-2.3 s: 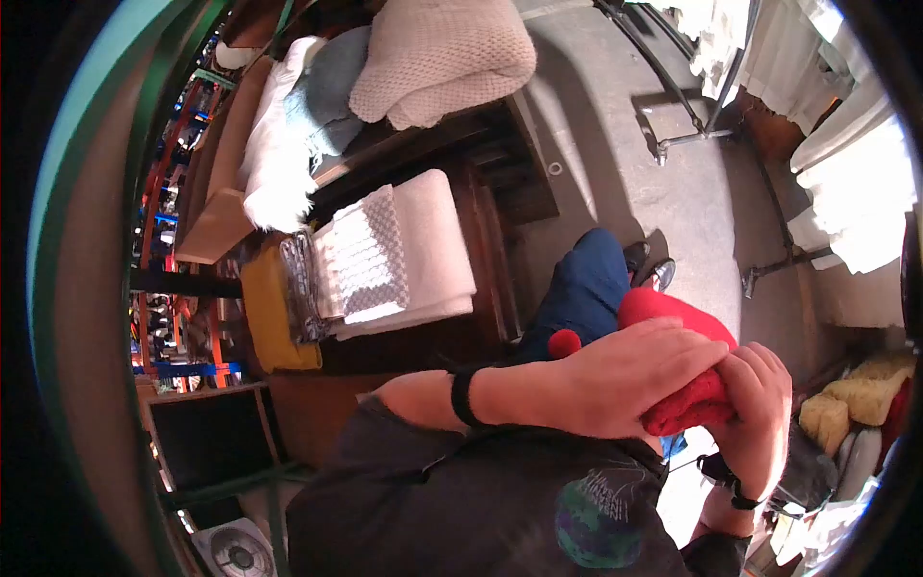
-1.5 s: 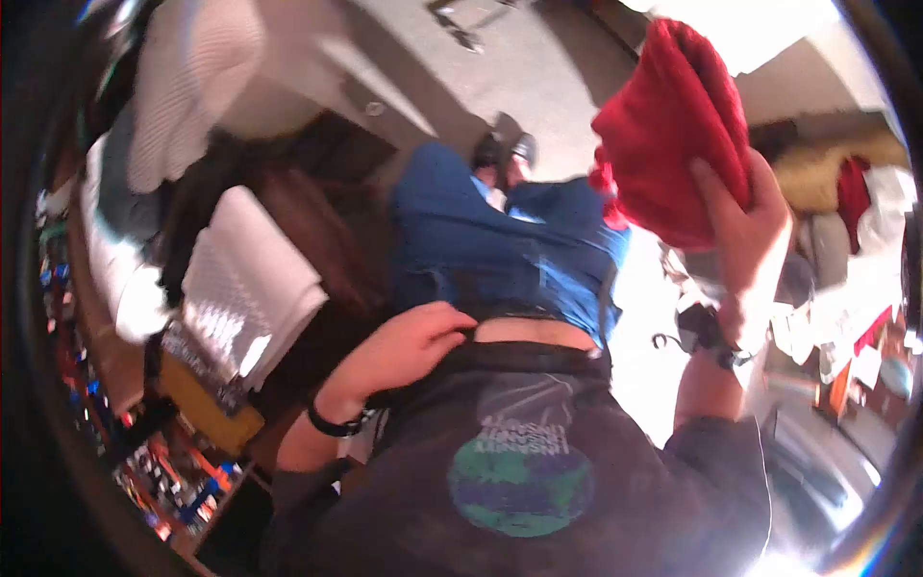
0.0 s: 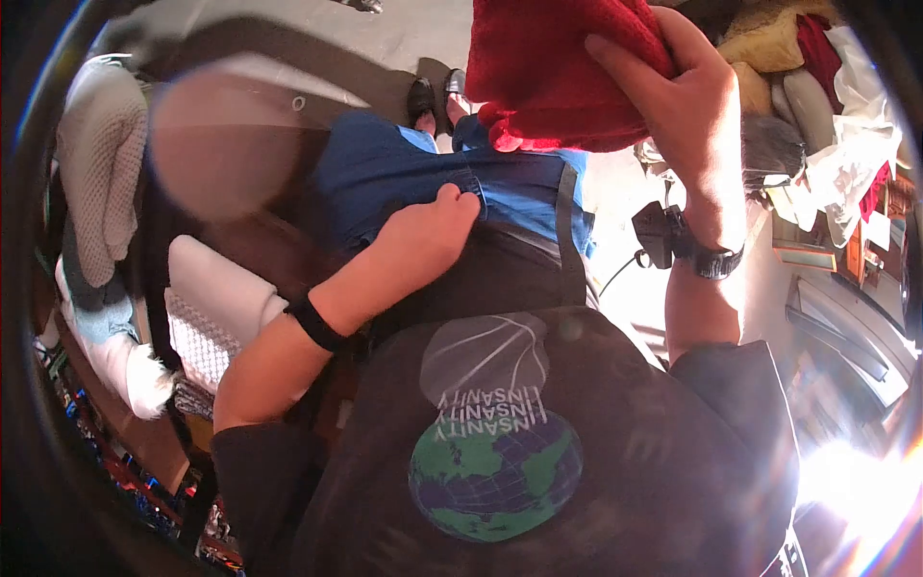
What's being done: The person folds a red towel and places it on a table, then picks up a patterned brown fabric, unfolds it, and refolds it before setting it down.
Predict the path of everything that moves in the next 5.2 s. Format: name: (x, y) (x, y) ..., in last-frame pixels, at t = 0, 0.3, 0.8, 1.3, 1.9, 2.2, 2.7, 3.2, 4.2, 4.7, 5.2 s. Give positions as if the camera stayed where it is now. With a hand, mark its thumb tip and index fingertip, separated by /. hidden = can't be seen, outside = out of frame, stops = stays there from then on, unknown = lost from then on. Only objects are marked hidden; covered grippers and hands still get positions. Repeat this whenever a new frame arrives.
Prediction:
red knitted towel with pom-poms: (562, 69) (574, 73) (572, 58) (534, 71) (314, 185) (122, 422) (183, 369) (205, 350) stops
brown floral patterned fabric: (198, 418) (198, 418) (198, 418) (198, 418) (198, 418) (198, 418) (198, 418) (207, 411) (187, 438) (108, 283) (452, 229)
left hand: (446, 229)/(454, 215) (464, 262)/(448, 254) (476, 220)/(460, 204) (448, 166)/(424, 80) (294, 356)/(248, 256) (172, 437)/(142, 396) (212, 391)/(217, 377) (228, 424)/(231, 425) (191, 469)/(187, 478) (164, 383)/(128, 374) (424, 335)/(427, 273)
right hand: (594, 44)/(612, 12) (624, 65)/(638, 39) (640, 72)/(652, 41) (585, 117)/(593, 74) (271, 231)/(208, 135) (93, 344)/(69, 281) (401, 146)/(393, 133) (449, 124)/(443, 127) (521, 123)/(514, 122) (491, 122)/(486, 127) (549, 152)/(515, 152)

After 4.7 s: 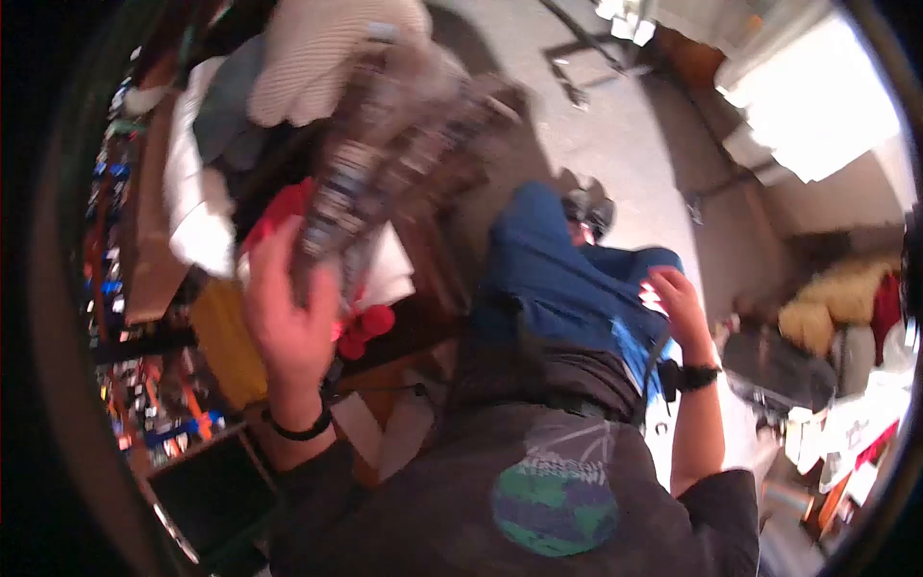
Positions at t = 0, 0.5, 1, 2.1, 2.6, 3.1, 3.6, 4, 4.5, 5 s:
brown floral patterned fabric: (397, 144) (642, 334) (663, 317) (647, 314) (676, 304) (694, 306) (693, 272) (627, 301) (618, 316) (624, 312)
left hand: (319, 263)/(290, 219) (558, 391)/(594, 351) (571, 373)/(590, 327) (581, 372)/(597, 327) (631, 387)/(649, 296) (626, 305)/(634, 249) (524, 310)/(579, 299) (520, 343)/(569, 330) (522, 324)/(547, 325) (571, 247)/(565, 226)
right hand: (657, 274)/(648, 274) (688, 318)/(662, 304) (674, 319)/(671, 288) (657, 325)/(656, 302) (665, 330)/(670, 286) (673, 333)/(676, 303) (726, 354)/(718, 335) (670, 321)/(666, 297) (661, 282)/(669, 266) (699, 285)/(708, 279)

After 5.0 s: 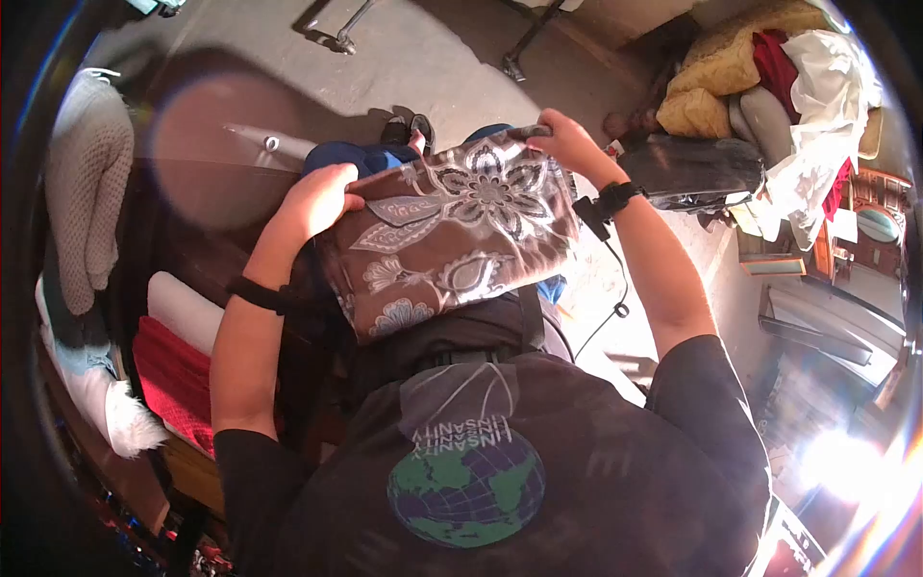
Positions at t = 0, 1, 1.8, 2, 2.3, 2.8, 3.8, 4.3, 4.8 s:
brown floral patterned fabric: (447, 231) (458, 223) (434, 195) (438, 190) (446, 194) (440, 192) (570, 180) (451, 13) (436, 210)
left hand: (361, 202)/(343, 187) (363, 330)/(368, 323) (525, 382)/(527, 370) (505, 378)/(514, 364) (505, 374)/(519, 358) (496, 369)/(512, 352) (405, 213)/(421, 200) (156, 114)/(177, 54) (306, 290)/(314, 277)
right hand: (530, 144)/(538, 131) (600, 288)/(597, 271) (425, 274)/(419, 232) (399, 271)/(392, 237) (403, 270)/(401, 233) (412, 254)/(401, 230) (752, 143)/(744, 125) (765, 118)/(761, 104) (589, 251)/(584, 251)

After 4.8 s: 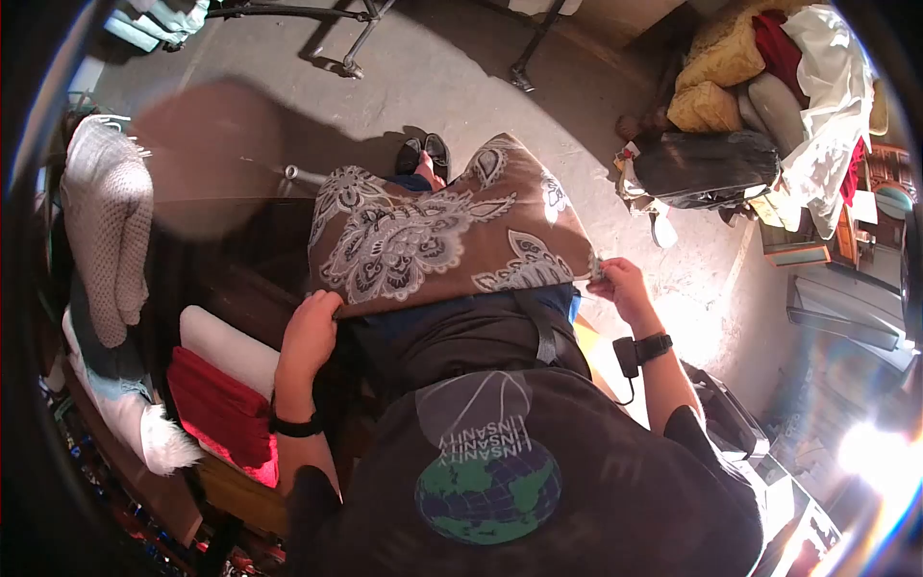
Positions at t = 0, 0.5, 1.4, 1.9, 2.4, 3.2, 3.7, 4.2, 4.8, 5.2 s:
brown floral patterned fabric: (450, 238) (440, 238) (435, 247) (436, 240) (439, 230) (473, 225) (453, 223) (450, 228) (467, 223) (444, 226)
left hand: (331, 321)/(338, 308) (335, 321)/(340, 308) (341, 323)/(344, 314) (341, 310)/(345, 303) (336, 306)/(341, 298) (340, 305)/(347, 296) (339, 304)/(344, 296) (339, 310)/(343, 300) (348, 336)/(358, 325) (353, 332)/(359, 322)
right hand: (605, 265)/(599, 265) (563, 277)/(563, 274) (558, 268)/(559, 264) (557, 267)/(560, 265) (556, 265)/(556, 256) (562, 256)/(552, 271) (554, 270)/(547, 281) (559, 262)/(551, 262) (633, 270)/(635, 258) (569, 281)/(564, 276)

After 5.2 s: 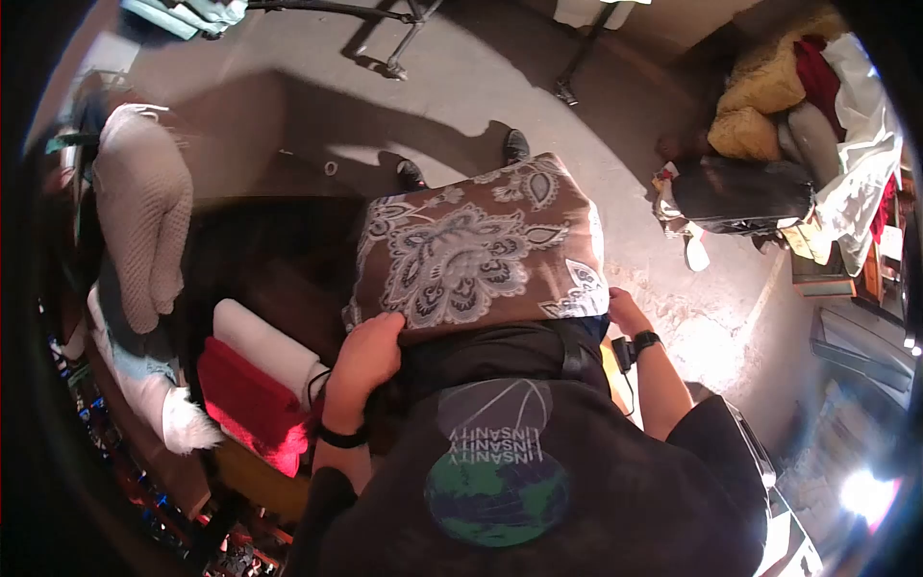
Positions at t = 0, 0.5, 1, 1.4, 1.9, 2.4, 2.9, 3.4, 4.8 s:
brown floral patterned fabric: (483, 248) (446, 261) (452, 262) (430, 275) (463, 264) (452, 266) (341, 338) stops
left hand: (387, 341)/(394, 332) (385, 349)/(382, 340) (417, 324)/(397, 319) (424, 260)/(410, 272) (381, 194)/(386, 214) (425, 230)/(414, 233) (313, 183)/(322, 199) (325, 166)/(336, 179) (305, 192)/(286, 153)
right hand: (600, 303)/(595, 297) (610, 256)/(605, 251) (541, 254)/(550, 230) (533, 231)/(563, 236) (533, 225)/(558, 226) (532, 224)/(563, 231) (448, 312)/(435, 270) (370, 357)/(384, 337) (411, 502)/(331, 401)

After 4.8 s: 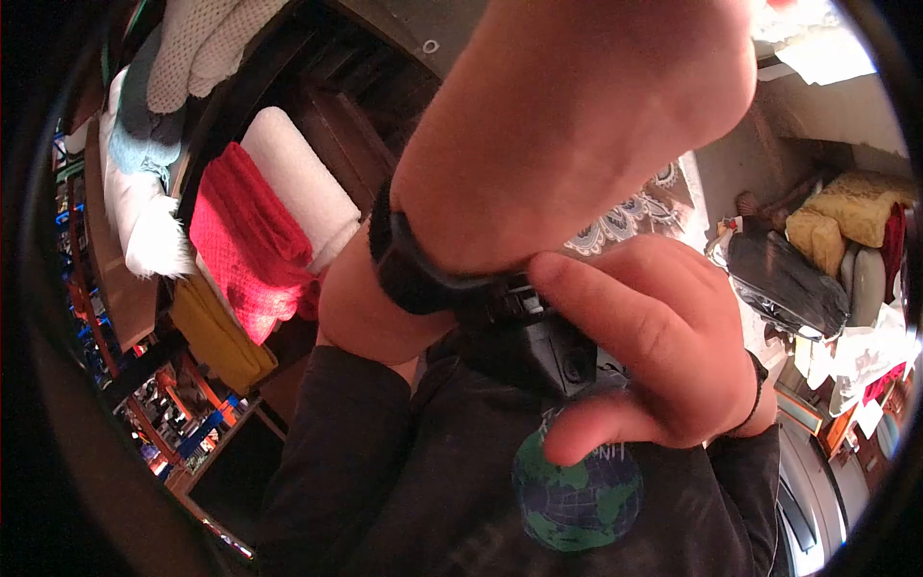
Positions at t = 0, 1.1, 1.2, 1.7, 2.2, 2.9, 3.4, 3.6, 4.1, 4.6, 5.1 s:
brown floral patterned fabric: (642, 213) (642, 213) (642, 213) (716, 203) (714, 186) (767, 251) (726, 300) (721, 306) (722, 327) (709, 298) (671, 264)
left hand: outside (504, 152)/(505, 153) (510, 152)/(509, 151) (457, 211)/(477, 169) (437, 227)/(472, 161) (453, 212)/(465, 175) (456, 225)/(475, 174) (449, 219)/(469, 175) (501, 226)/(502, 210) (490, 197)/(475, 187) (434, 225)/(444, 197)
right hand: (556, 457)/(552, 253) (699, 192)/(685, 229) (685, 202)/(688, 239) (697, 270)/(683, 283) (659, 290)/(656, 286) (729, 334)/(734, 329) (663, 319)/(655, 314) (666, 308)/(657, 305) (639, 300)/(639, 293) (659, 304)/(652, 300) (657, 289)/(648, 280)

